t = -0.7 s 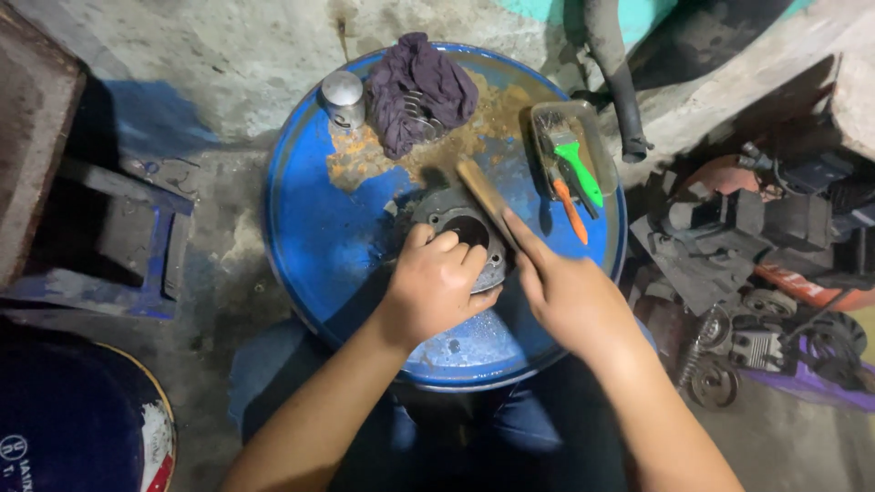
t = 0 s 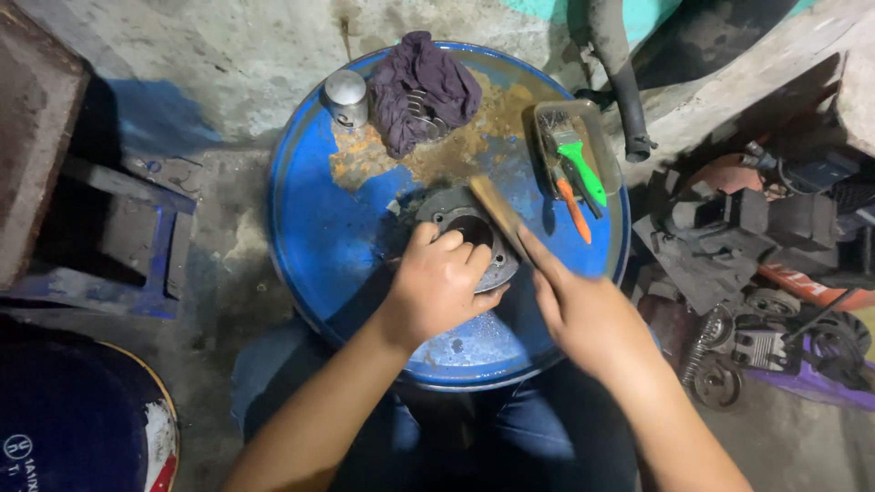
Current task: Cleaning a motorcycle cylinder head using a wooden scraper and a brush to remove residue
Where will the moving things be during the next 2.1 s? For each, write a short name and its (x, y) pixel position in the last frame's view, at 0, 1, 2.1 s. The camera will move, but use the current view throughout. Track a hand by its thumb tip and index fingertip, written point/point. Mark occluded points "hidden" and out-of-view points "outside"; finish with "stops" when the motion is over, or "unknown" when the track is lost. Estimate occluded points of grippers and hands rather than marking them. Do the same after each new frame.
wooden-handled brush: (509, 224) (483, 180) (537, 274)
right hand: (539, 282)/(523, 230) (502, 236)/(486, 192) (568, 349)/(555, 288)

